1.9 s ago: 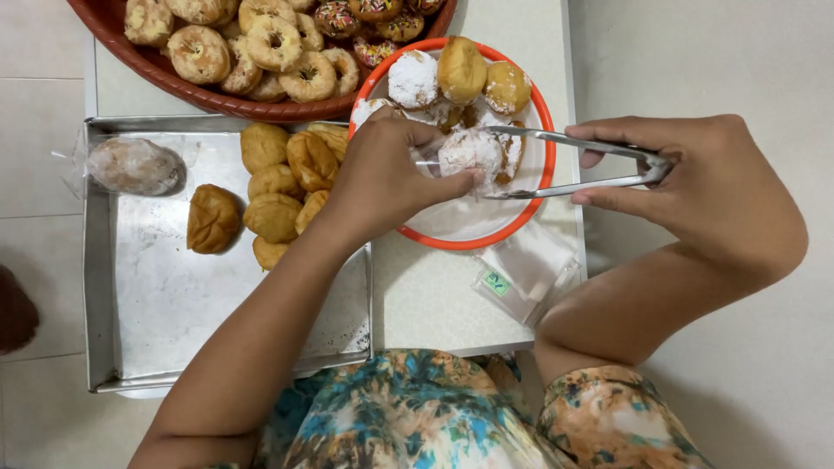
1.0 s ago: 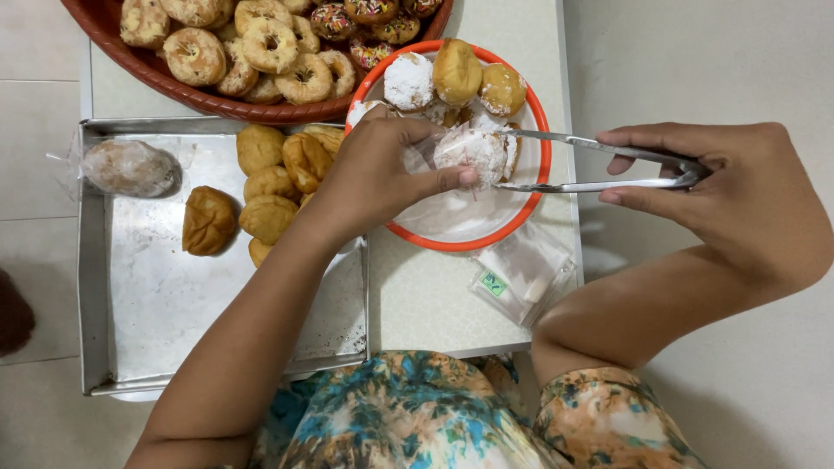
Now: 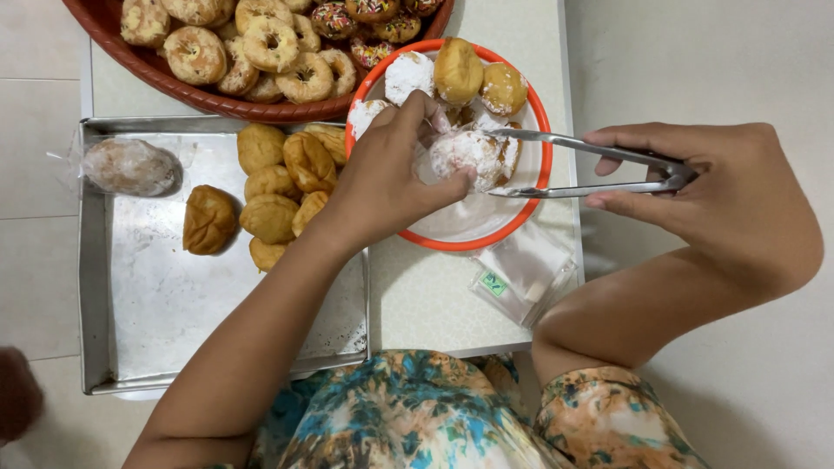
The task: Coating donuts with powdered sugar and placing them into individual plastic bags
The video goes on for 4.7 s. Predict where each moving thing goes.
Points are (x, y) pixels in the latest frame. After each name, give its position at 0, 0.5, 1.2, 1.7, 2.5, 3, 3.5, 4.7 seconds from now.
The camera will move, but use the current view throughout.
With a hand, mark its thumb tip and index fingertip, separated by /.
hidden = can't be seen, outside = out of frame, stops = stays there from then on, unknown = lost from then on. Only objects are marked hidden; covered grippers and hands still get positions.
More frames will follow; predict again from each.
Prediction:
powdered sugar donut: (465, 158) (468, 156) (468, 167) (481, 164) (488, 146) (489, 144) (490, 142) (477, 143)
small clear plastic bag: (437, 150) (434, 143) (446, 148) (460, 142) (465, 126) (462, 118) (458, 116) (450, 130)
left hand: (469, 181)/(438, 135) (466, 154)/(433, 134) (441, 129)/(434, 134) (461, 135)/(443, 135) (477, 180)/(457, 159) (469, 162)/(462, 162) (473, 161)/(465, 166) (468, 157)/(478, 169)
right hand: (594, 206)/(595, 138) (597, 203)/(596, 138) (596, 210)/(594, 146) (601, 203)/(602, 144) (603, 194)/(607, 133) (603, 189)/(607, 129) (605, 190)/(609, 130) (598, 185)/(602, 126)

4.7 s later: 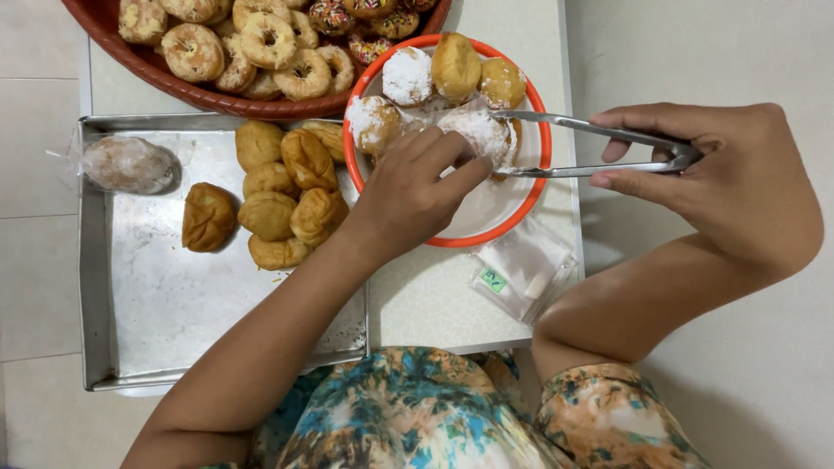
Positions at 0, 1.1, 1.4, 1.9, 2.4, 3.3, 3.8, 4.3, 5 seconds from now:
metal tongs: (601, 149) (598, 153) (590, 153) (600, 154) (594, 154) (595, 148) (512, 158) (506, 155) (490, 167)
powdered sugar donut: (474, 138) (466, 145) (461, 144) (469, 145) (467, 148) (454, 134) (449, 121) (444, 112) (422, 85)
small clear plastic bag: (447, 125) (435, 145) (431, 146) (436, 145) (436, 147) (428, 134) (423, 126) (420, 122) (414, 117)
left hand: (465, 153)/(475, 164) (480, 170)/(430, 159) (480, 166)/(427, 154) (477, 168)/(430, 126) (481, 167)/(413, 179) (464, 151)/(450, 144) (462, 139)/(441, 134) (458, 130)/(429, 143) (440, 111)/(425, 112)
right hand: (596, 180)/(600, 121) (596, 190)/(600, 126) (589, 191)/(592, 127) (596, 188)/(601, 130) (594, 191)/(596, 131) (596, 184)/(600, 119) (507, 183)/(493, 135) (517, 156)/(538, 131) (437, 117)/(479, 112)

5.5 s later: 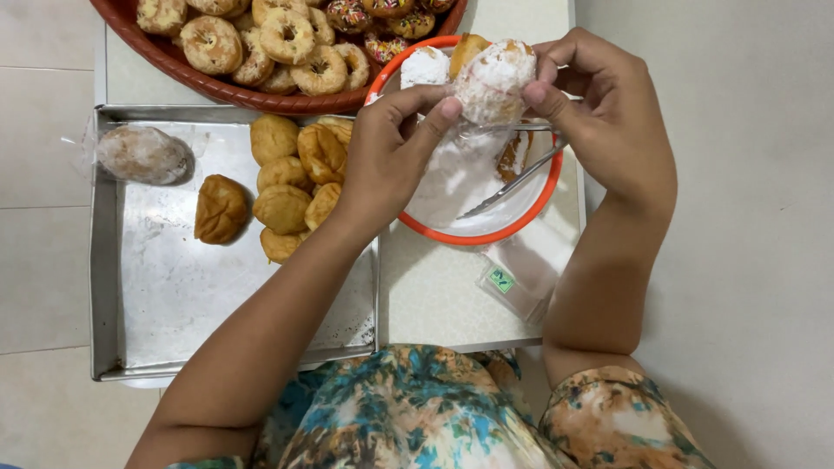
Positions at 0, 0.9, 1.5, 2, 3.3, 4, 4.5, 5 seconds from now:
powdered sugar donut: (495, 82) (490, 95) (483, 102) (479, 104) (476, 111) (471, 121) stops
small clear plastic bag: (480, 111) (483, 119) (479, 129) (474, 129) (458, 125) (453, 130) (449, 130) (443, 128)
left hand: (456, 103)/(463, 93) (456, 104)/(452, 87) (447, 98)/(445, 108) (439, 97)/(437, 105) (489, 131)/(473, 137) (493, 137)/(472, 123) (489, 138)/(469, 124) (487, 135)/(465, 124)
right hand: (520, 83)/(544, 95) (515, 85)/(535, 97) (509, 94)/(528, 101) (509, 94)/(526, 99) (505, 124)/(522, 128) (511, 124)/(510, 100) (542, 173)/(553, 118) (522, 197)/(505, 137)

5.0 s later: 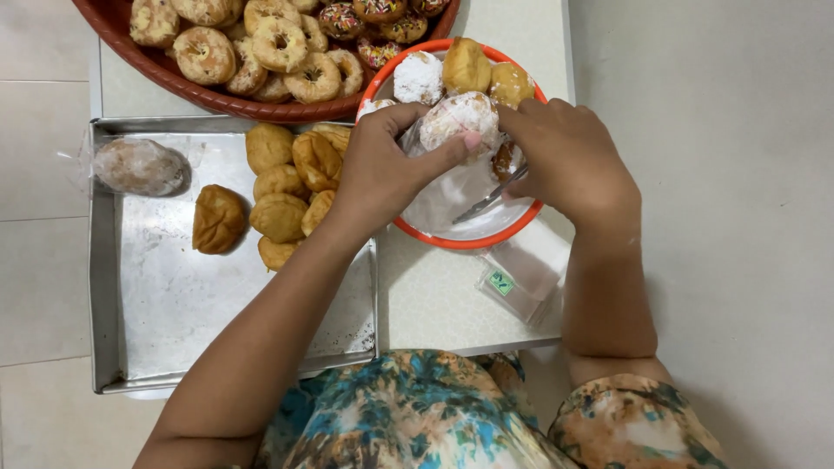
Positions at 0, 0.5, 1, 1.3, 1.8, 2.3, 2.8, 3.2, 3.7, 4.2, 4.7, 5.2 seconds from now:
metal tongs: (508, 167) (532, 147) (588, 124) (598, 128) (574, 145) (572, 145) (572, 140) (574, 174) (580, 173) (569, 167) (569, 165) (576, 169)
powdered sugar donut: (460, 124) (459, 119) (464, 128) (467, 145) (474, 164) (477, 158) (480, 136) (489, 153) (491, 149) (482, 146) (477, 142) (487, 143)
small clear plastic bag: (437, 133) (438, 128) (442, 137) (442, 150) (440, 167) (438, 162) (461, 149) (463, 148) (465, 145) (461, 143) (450, 146) (444, 140)
left hand: (480, 139)/(458, 128) (477, 131)/(461, 130) (482, 150)/(458, 134) (483, 169)/(451, 152) (481, 196)/(459, 162) (478, 192)/(466, 134) (492, 152)/(450, 161) (477, 141)/(448, 151) (487, 147)/(454, 146) (462, 145)/(448, 125) (459, 151)/(440, 140) (460, 152)/(459, 112)
right hand: (519, 198)/(500, 138) (537, 188)/(527, 125) (586, 156)/(595, 127) (607, 168)/(604, 116) (579, 173)/(565, 137) (574, 170)/(563, 135) (570, 171)/(577, 142) (562, 196)/(584, 163) (563, 195)/(590, 164) (554, 192)/(581, 158) (553, 189)/(578, 155) (558, 189)/(586, 158)

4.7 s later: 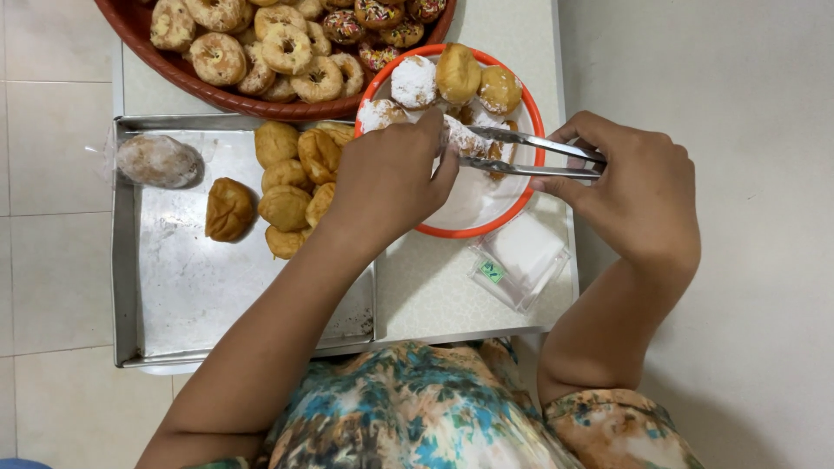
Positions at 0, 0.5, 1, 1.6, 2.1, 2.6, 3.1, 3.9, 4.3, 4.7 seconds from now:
metal tongs: (536, 156) (541, 156) (535, 163) (537, 198) (524, 210) (512, 211) (506, 204) (520, 176) (522, 170) (539, 160)
powdered sugar donut: (467, 139) (476, 140) (464, 143) (465, 179) (461, 197) (444, 182) (451, 176) (455, 150) (456, 146) (444, 151)
small clear plastic bag: (442, 143) (436, 137) (429, 131) (427, 165) (424, 171) (415, 177) (436, 177) (431, 179) (428, 173) (426, 170)
left hand: (450, 147)/(433, 137) (451, 149)/(450, 112) (445, 157)/(432, 158) (437, 204)/(428, 210) (435, 208)/(426, 217) (443, 213)/(436, 215) (447, 190)/(428, 199) (446, 166)/(428, 148) (447, 165)/(429, 161) (442, 163)/(400, 166)
right hand: (536, 183)/(559, 151) (540, 183)/(565, 154) (557, 180)/(562, 155) (547, 203)/(562, 187) (551, 207)/(546, 201) (510, 212)/(527, 200) (523, 208)/(529, 198) (555, 163)/(550, 175) (558, 151)/(552, 166) (567, 140)/(573, 154)

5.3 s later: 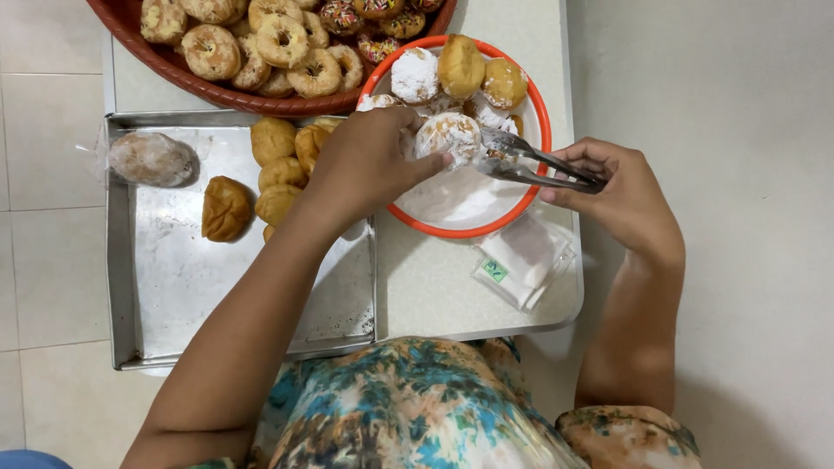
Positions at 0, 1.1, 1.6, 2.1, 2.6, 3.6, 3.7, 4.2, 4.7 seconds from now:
metal tongs: (540, 164) (529, 138) (540, 143) (542, 150) (552, 144) (552, 151) (551, 151) (562, 159) (546, 165)
powdered sugar donut: (448, 139) (446, 130) (458, 136) (463, 136) (472, 129) (493, 138) (495, 139) (503, 123) (488, 119)
small clear plastic bag: (433, 159) (421, 144) (426, 145) (442, 141) (452, 128) (482, 142) (484, 142) (490, 111) (447, 97)
left hand: (440, 159)/(418, 134) (443, 157)/(420, 119) (423, 118)/(417, 127) (439, 114)/(428, 119) (479, 108)/(437, 111) (458, 98)/(472, 89) (465, 97)/(476, 88) (489, 107)/(464, 112) (470, 144)/(456, 146)
right hand: (539, 196)/(549, 162) (527, 169)/(536, 130) (536, 174)/(554, 142) (538, 180)/(554, 150) (558, 170)/(572, 134) (563, 163)/(574, 137) (557, 165)/(571, 136) (557, 187)/(579, 165) (542, 183)/(564, 161)

